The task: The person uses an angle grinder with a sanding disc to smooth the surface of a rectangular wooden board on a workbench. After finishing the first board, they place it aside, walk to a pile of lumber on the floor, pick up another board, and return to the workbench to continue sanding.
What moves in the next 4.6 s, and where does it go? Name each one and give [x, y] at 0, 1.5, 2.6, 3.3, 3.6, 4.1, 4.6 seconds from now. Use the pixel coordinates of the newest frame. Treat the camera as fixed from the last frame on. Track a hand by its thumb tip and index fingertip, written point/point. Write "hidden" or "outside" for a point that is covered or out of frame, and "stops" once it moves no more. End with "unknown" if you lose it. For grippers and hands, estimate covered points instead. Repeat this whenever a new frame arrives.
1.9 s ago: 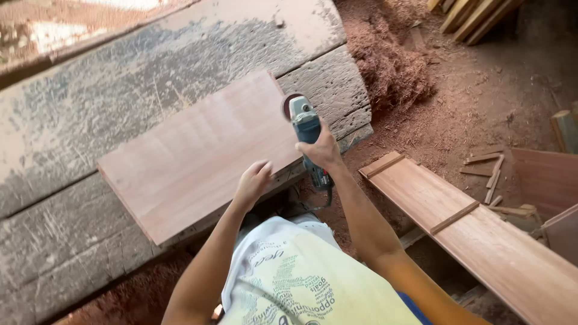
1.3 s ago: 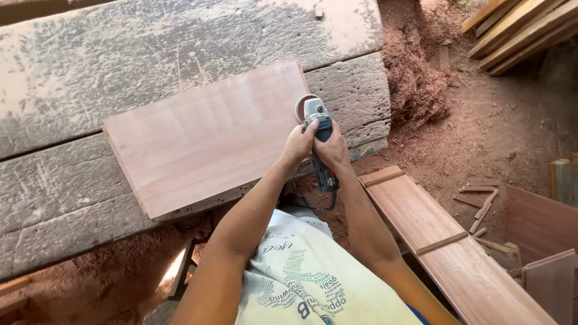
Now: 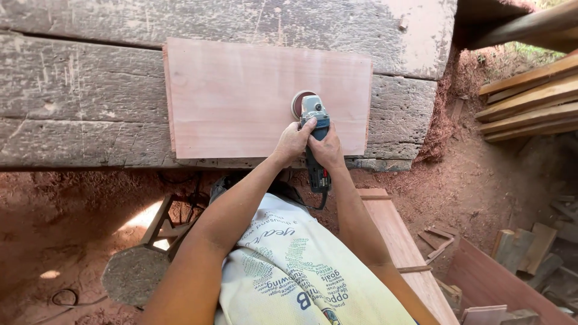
blue angle grinder with sanding disc: [317, 129] [207, 136] [309, 134] [378, 144] [384, 134] [384, 120] [353, 116]
left hand: [314, 119]/[313, 129] [194, 134]/[211, 134] [304, 126]/[306, 139] [378, 132]/[374, 145] [386, 126]/[378, 130] [382, 111]/[383, 119] [348, 110]/[347, 116]
right hand: [306, 131]/[319, 123] [196, 148]/[209, 115] [300, 140]/[316, 120] [367, 143]/[378, 136] [378, 131]/[383, 128] [377, 119]/[384, 115] [345, 120]/[353, 110]

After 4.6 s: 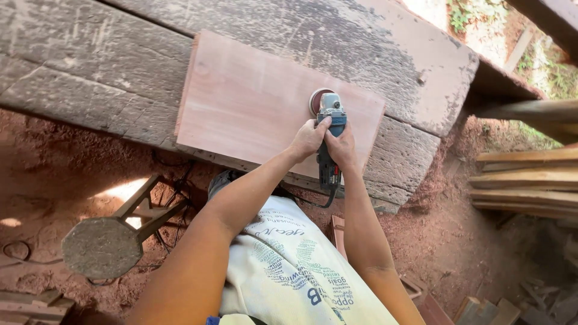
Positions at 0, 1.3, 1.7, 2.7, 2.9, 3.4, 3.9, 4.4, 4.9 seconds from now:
blue angle grinder with sanding disc: [332, 126] [197, 90] [317, 123] [330, 142] [327, 140] [312, 131] [291, 120] [263, 108] [235, 98]
left hand: [329, 118]/[327, 125] [220, 143]/[222, 151] [262, 129]/[263, 135] [328, 134]/[323, 149] [324, 133]/[319, 147] [306, 125]/[306, 138] [282, 115]/[285, 128] [251, 103]/[261, 116] [222, 94]/[235, 106]
right hand: [323, 127]/[334, 120] [188, 110]/[208, 70] [298, 124]/[324, 114] [319, 141]/[333, 137] [316, 140]/[331, 137] [299, 134]/[315, 127] [276, 124]/[294, 114] [247, 113]/[268, 100] [217, 103]/[240, 87]

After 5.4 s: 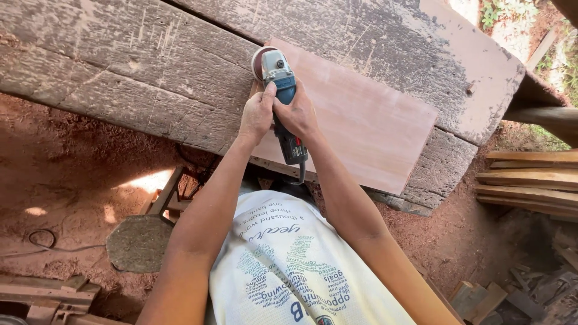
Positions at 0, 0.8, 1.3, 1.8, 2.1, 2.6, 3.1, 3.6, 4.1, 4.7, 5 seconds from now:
blue angle grinder with sanding disc: [284, 90] [322, 99] [338, 105] [376, 118] [390, 124] [408, 125] [405, 119] [402, 114] [381, 104] [355, 93] [341, 86]
left hand: [271, 83]/[278, 101] [314, 89]/[313, 108] [332, 98]/[332, 116] [372, 112]/[366, 127] [386, 117]/[378, 132] [406, 118]/[394, 136] [410, 112]/[390, 125] [405, 107]/[388, 121] [384, 96]/[368, 112] [354, 83]/[342, 102] [339, 77]/[330, 96]
right hand: [270, 94]/[288, 78] [308, 98]/[324, 92] [326, 107]/[344, 96] [367, 118]/[380, 109] [382, 124]/[394, 115] [403, 124]/[410, 120] [400, 115]/[405, 116] [398, 111]/[420, 100] [373, 105]/[382, 100] [347, 91]/[357, 86] [331, 85]/[345, 78]

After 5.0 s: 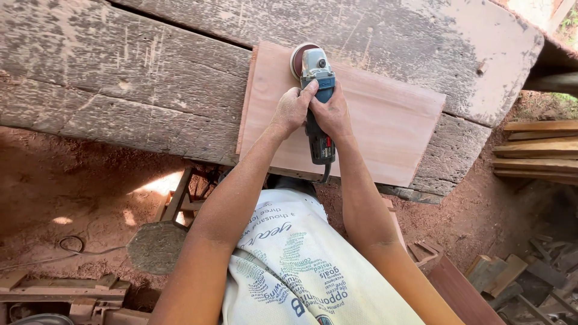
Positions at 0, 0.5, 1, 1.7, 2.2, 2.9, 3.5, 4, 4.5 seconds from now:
blue angle grinder with sanding disc: [320, 90] [285, 75] [260, 74] [334, 89] [369, 96] [416, 106] [420, 132] [406, 130] [385, 125]
left hand: [314, 81]/[311, 100] [275, 65]/[279, 83] [247, 66]/[257, 84] [308, 94]/[295, 88] [261, 145]/[230, 94] [267, 148]/[237, 99] [269, 149]/[239, 99] [271, 150]/[240, 100] [275, 150]/[246, 101]
right hand: [307, 92]/[323, 80] [270, 77]/[289, 64] [246, 78]/[266, 60] [318, 89]/[336, 77] [356, 96]/[368, 86] [406, 101]/[414, 99] [412, 131]/[417, 127] [396, 129]/[403, 122] [372, 125]/[381, 117]

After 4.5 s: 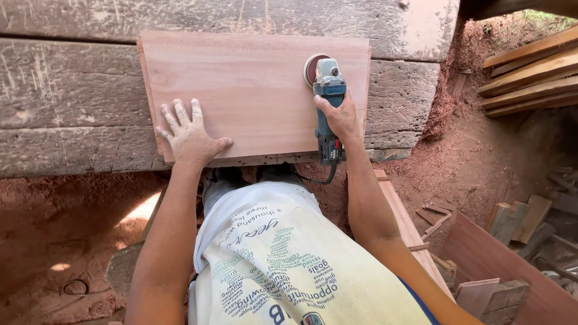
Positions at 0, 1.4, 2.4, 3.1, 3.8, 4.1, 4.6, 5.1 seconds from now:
blue angle grinder with sanding disc: [331, 97] [247, 97] [189, 121] [258, 114] [324, 105] [353, 105] [398, 110] [399, 111]
left hand: [232, 144]/[192, 101] [222, 157]/[202, 130] [184, 160]/[174, 146] [176, 153]/[165, 139] [179, 145]/[164, 130] [183, 144]/[168, 129] [199, 139]/[180, 122] [229, 135]/[199, 113]
right hand: [316, 99]/[327, 90] [231, 104]/[249, 88] [174, 132]/[193, 100] [241, 119]/[261, 105] [310, 107]/[319, 102] [341, 105]/[353, 97] [391, 106]/[397, 102] [389, 111]/[394, 104]

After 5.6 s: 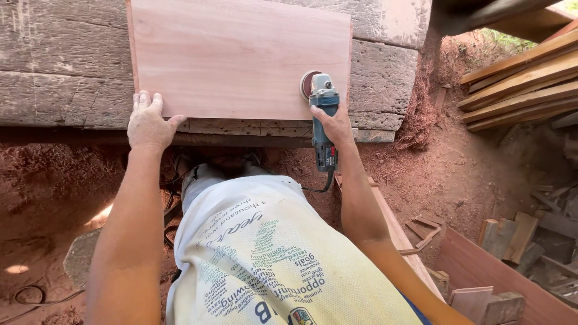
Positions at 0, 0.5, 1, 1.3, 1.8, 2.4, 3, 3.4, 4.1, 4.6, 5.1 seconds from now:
blue angle grinder with sanding disc: [325, 107] [314, 109] [284, 111] [269, 108] [236, 124] [220, 141] [266, 128] [296, 128] [339, 134] [338, 141] [308, 141]
left hand: [185, 117]/[155, 93] [208, 120]/[192, 100] [191, 160]/[190, 154] [173, 215]/[166, 213] [162, 216]/[154, 213] [148, 207]/[141, 204] [169, 136]/[152, 111] [182, 136]/[157, 100] [185, 136]/[160, 100] [186, 137]/[161, 101] [201, 142]/[176, 112]
right hand: [313, 108]/[324, 101] [302, 112]/[313, 103] [271, 116]/[281, 104] [256, 116]/[271, 101] [221, 133]/[238, 114] [205, 149]/[228, 125] [252, 132]/[272, 118] [283, 129]/[299, 122] [330, 133]/[339, 129] [330, 141]/[338, 138] [297, 143]/[309, 136]

